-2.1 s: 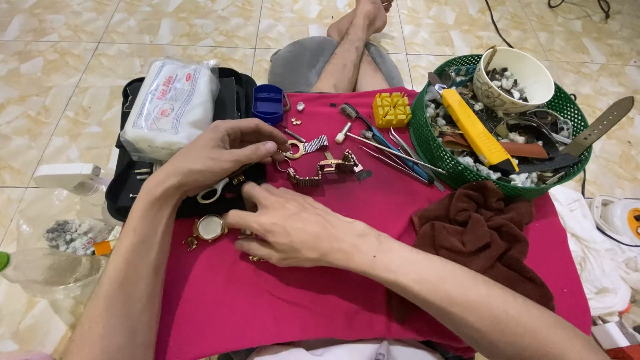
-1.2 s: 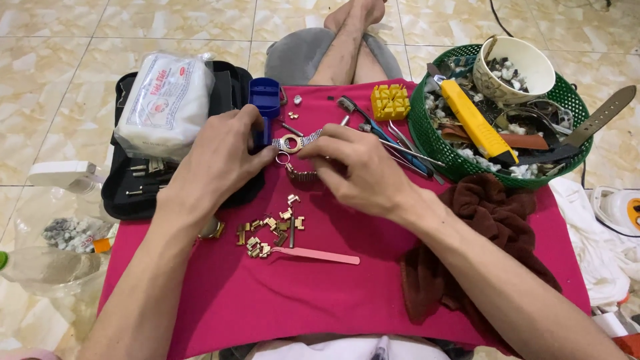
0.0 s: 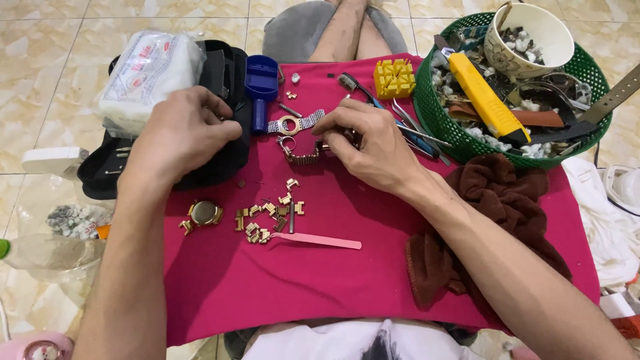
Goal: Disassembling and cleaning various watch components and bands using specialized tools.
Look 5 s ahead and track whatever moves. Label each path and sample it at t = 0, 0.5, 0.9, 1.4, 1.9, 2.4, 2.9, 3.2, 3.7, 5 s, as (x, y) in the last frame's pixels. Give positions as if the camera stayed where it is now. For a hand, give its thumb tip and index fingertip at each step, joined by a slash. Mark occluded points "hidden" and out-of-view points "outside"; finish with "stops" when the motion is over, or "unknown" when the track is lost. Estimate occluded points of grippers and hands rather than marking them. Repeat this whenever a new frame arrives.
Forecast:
yellow watch band holder block: (394, 78) (394, 78) (394, 78) (394, 78) (391, 72) (390, 71) (377, 48) (392, 66) (396, 72) (396, 72)
brown cloth: (488, 225) (488, 225) (488, 225) (488, 225) (488, 225) (488, 225) (488, 225) (488, 225) (488, 225) (509, 259)
left hand: (233, 136)/(225, 123) (236, 140)/(228, 129) (270, 113)/(248, 117) (259, 110)/(237, 117) (302, 121)/(298, 113) (306, 118)/(306, 116) (303, 123)/(300, 120) (304, 124)/(300, 121) (354, 182)/(354, 138) (480, 261)/(512, 250)
right hand: (332, 132)/(315, 134) (329, 132)/(314, 134) (331, 134)/(318, 134) (334, 127)/(319, 127) (353, 107)/(370, 92) (353, 103)/(356, 88) (349, 89)/(349, 75) (342, 97)/(353, 82) (354, 107)/(350, 103) (402, 108)/(399, 101)

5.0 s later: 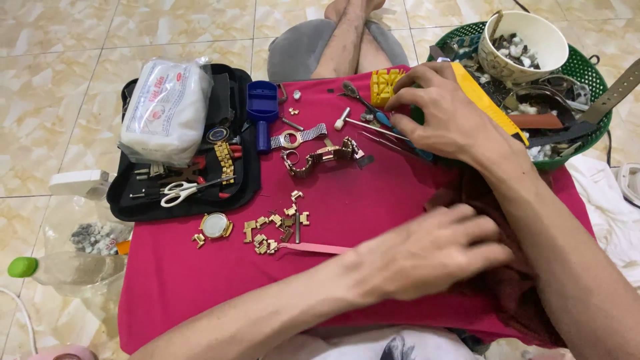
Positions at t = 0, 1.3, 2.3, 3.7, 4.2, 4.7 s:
brown cloth: (505, 262) (511, 264) (495, 268) (484, 270) stops
rose gold watch with rectangular case: (325, 155) (325, 155) (325, 155) (327, 130) stops
left hand: (478, 265)/(509, 253) (468, 276)/(497, 266) (451, 257)/(460, 205) (320, 144)/(325, 131) stops
right hand: (396, 118)/(392, 111) (390, 120)/(392, 115) (392, 122)/(390, 107) (368, 148)/(377, 139) (361, 137)/(370, 123) (348, 129)/(366, 122)

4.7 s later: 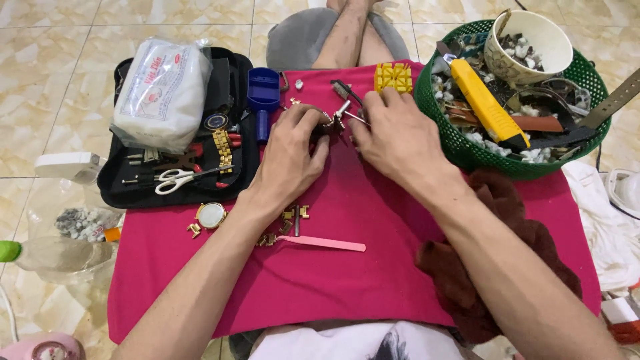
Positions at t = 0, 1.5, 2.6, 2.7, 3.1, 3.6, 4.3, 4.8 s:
brown cloth: (492, 262) (489, 275) (517, 244) stops
rose gold watch with rectangular case: (331, 124) (313, 134) stops
left hand: (326, 138)/(329, 123) (445, 294)/(459, 251) (348, 154)/(348, 149) (330, 142)/(327, 135) (306, 137)/(304, 112) (287, 177)/(295, 133) (345, 152)/(338, 112) (339, 142)/(337, 125)
right hand: (355, 122)/(372, 115) (356, 131)/(374, 116) (356, 130)/(373, 122) (357, 125)/(371, 119) (265, 161)/(256, 158) (248, 208)/(246, 200) (223, 236)/(220, 213) (186, 193)/(158, 161)

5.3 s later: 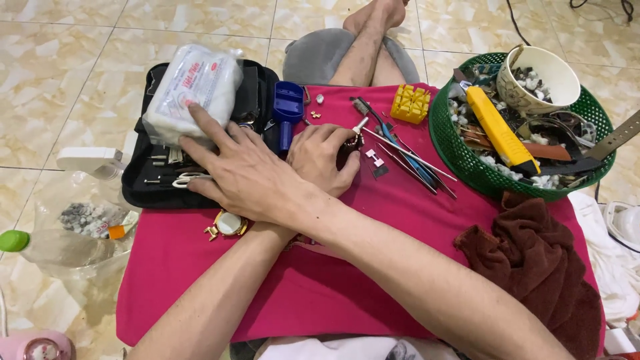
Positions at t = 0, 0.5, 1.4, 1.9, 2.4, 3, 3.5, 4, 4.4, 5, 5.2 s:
white plastic pack of cotton: (194, 94) (198, 70) (200, 68) (194, 109) (196, 108) (183, 110) (186, 111) (185, 113) (184, 110) (176, 109) (178, 109)
dark square sandpaper sheet: (249, 93) (249, 93) (249, 93) (249, 93) (249, 93) (229, 71) (237, 77) (236, 83) stops
left hand: (365, 160)/(346, 125) (352, 157)/(352, 134) (351, 155)/(351, 137) (353, 156)/(351, 134) (356, 157)/(354, 135) (356, 156)/(355, 135) (350, 161)/(335, 138) (357, 155)/(356, 133) (363, 162)/(348, 129) (360, 152)/(357, 132) (361, 153)/(356, 133)
right hand: (191, 182)/(185, 138) (215, 133)/(216, 79) (203, 157)/(204, 102) (201, 161)/(209, 131) (198, 145)/(220, 104) (195, 175)/(202, 107) (202, 178)/(204, 111) (202, 184)/(202, 115) (193, 189)/(199, 109) (189, 186)/(191, 109) (189, 183)/(192, 108)

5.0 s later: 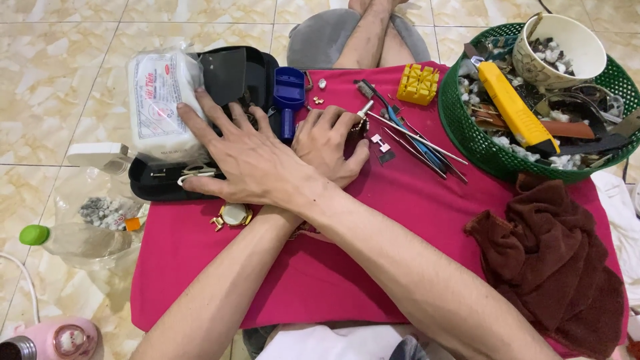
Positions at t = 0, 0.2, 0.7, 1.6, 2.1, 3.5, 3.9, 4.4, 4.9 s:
blue link remover tool: (289, 94) (289, 94) (289, 94) (289, 94) (289, 94) (289, 94) (289, 94) (289, 94) (302, 85)
rose gold watch with rectangular case: (360, 127) (360, 127) (360, 127) (360, 127) (360, 127) (360, 127) (351, 140) (348, 134) (355, 136)
dark square sandpaper sheet: (224, 75) (227, 79) (212, 67) (231, 83) stops
left hand: (361, 140)/(358, 119) (362, 141)/(357, 120) (362, 139)/(358, 121) (362, 144)/(360, 119) (363, 146)/(351, 116) (320, 117)/(306, 108) (318, 111)/(310, 111) (310, 115)/(311, 108) (301, 123)/(309, 113)
right hand: (186, 183)/(183, 104) (186, 180)/(184, 103) (185, 166)/(182, 104) (222, 161)/(229, 132) (250, 127)/(246, 131) (397, 171)/(368, 129) (377, 147)/(373, 128) (372, 135)/(374, 127) (396, 117)/(385, 110)

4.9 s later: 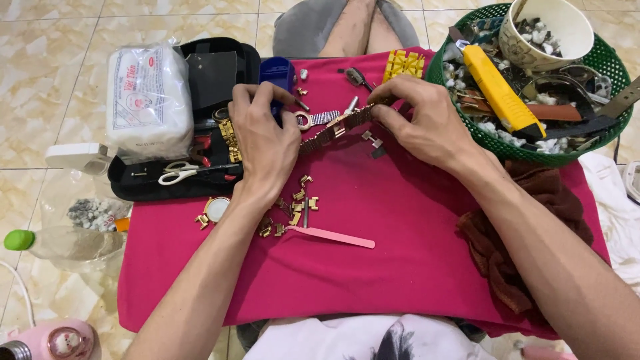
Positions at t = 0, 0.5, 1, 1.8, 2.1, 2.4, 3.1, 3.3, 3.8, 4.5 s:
rose gold watch with rectangular case: (338, 128) (344, 141) (347, 150) (347, 151) (346, 152) (366, 135) (351, 103) (348, 100) (344, 103) (346, 96)
silver band watch with round case: (308, 120) (308, 120) (308, 120) (310, 92) (324, 117) hidden hidden hidden hidden hidden
left hand: (285, 117)/(292, 106) (279, 102)/(275, 80) (276, 96)/(271, 75) (302, 87)/(311, 92) (319, 105)/(323, 91) (361, 150)/(352, 124) (338, 111)/(338, 111) (337, 102)/(323, 115) (328, 102)/(312, 114) (332, 101)/(304, 114)
right hand: (380, 108)/(369, 100) (396, 117)/(373, 126) (396, 131)/(376, 146) (395, 139)/(374, 147) (397, 132)/(373, 140) (391, 117)/(377, 105) (400, 85)/(387, 58) (404, 78)/(393, 52) (401, 85)/(393, 58) (406, 74)/(412, 57)

